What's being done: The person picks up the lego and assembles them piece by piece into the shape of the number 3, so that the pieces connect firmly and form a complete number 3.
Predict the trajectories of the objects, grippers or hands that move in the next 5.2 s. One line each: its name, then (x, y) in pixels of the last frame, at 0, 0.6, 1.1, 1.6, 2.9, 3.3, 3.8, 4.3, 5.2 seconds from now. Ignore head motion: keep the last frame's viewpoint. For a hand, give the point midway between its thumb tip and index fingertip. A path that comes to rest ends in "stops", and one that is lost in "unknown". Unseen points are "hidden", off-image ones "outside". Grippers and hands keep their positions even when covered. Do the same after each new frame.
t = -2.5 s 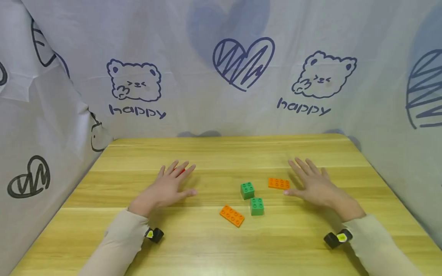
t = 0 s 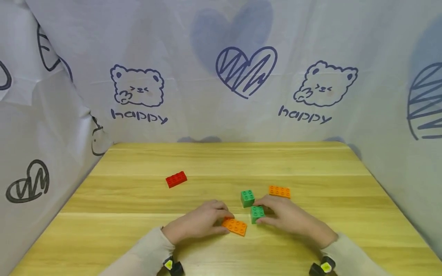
green square lego brick: (258, 215) (257, 215) (257, 214) (254, 209) (248, 222) stops
left hand: (229, 220) (231, 221) (234, 225) (235, 223) (234, 224) (234, 224) (234, 225) (235, 224) (228, 208)
right hand: (251, 210) (250, 208) (250, 208) (250, 203) (242, 216) stops

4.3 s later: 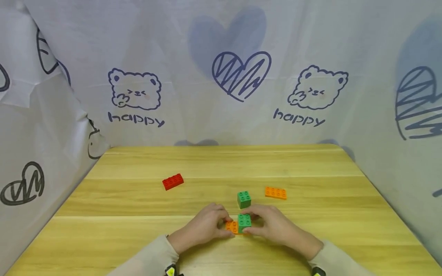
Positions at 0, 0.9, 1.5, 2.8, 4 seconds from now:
flat red lego plate: (173, 182) (173, 182) (173, 182) (173, 182) (202, 185)
left hand: (231, 225) (225, 209) (201, 183) (178, 178) (209, 181)

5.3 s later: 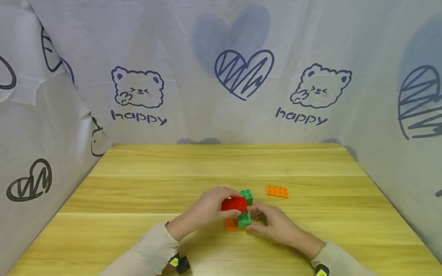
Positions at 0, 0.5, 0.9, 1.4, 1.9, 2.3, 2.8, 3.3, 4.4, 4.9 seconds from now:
flat red lego plate: (234, 205) (238, 211) (240, 214) stops
left hand: (238, 202) (243, 208) stops

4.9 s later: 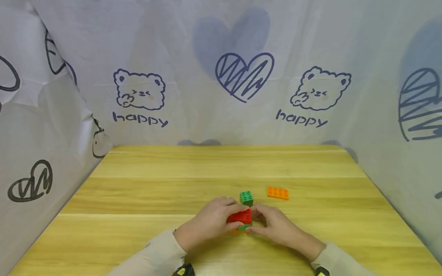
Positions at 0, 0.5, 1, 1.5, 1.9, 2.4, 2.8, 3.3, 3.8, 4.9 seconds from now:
right hand: (243, 218) (243, 213) (245, 211) (248, 195) (244, 192) (241, 194) (243, 193) (245, 193) (246, 195) (241, 203)

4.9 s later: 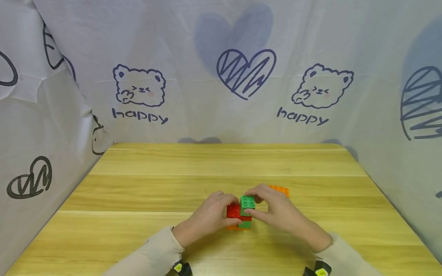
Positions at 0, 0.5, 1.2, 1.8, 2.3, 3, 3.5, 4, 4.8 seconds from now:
left hand: (238, 210) (238, 211) (240, 210) (241, 202) stops
right hand: (241, 202) (241, 203) (242, 203) (243, 201) (247, 198) (268, 184) (273, 186) (275, 188) (272, 183)

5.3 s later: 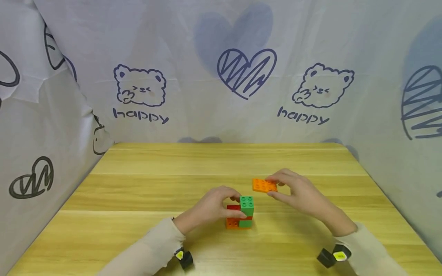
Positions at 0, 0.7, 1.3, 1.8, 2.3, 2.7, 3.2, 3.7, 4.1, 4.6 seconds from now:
flat orange lego plate: (264, 186) (249, 196) (243, 199) stops
left hand: (241, 205) (240, 206) (242, 206) (242, 206) (241, 202) (239, 199) (238, 198) (238, 198) (238, 198) (227, 203)
right hand: (263, 185) (249, 195) (242, 198) (242, 198) (242, 199) (242, 198) (242, 198) (243, 198) (244, 197) (247, 200)

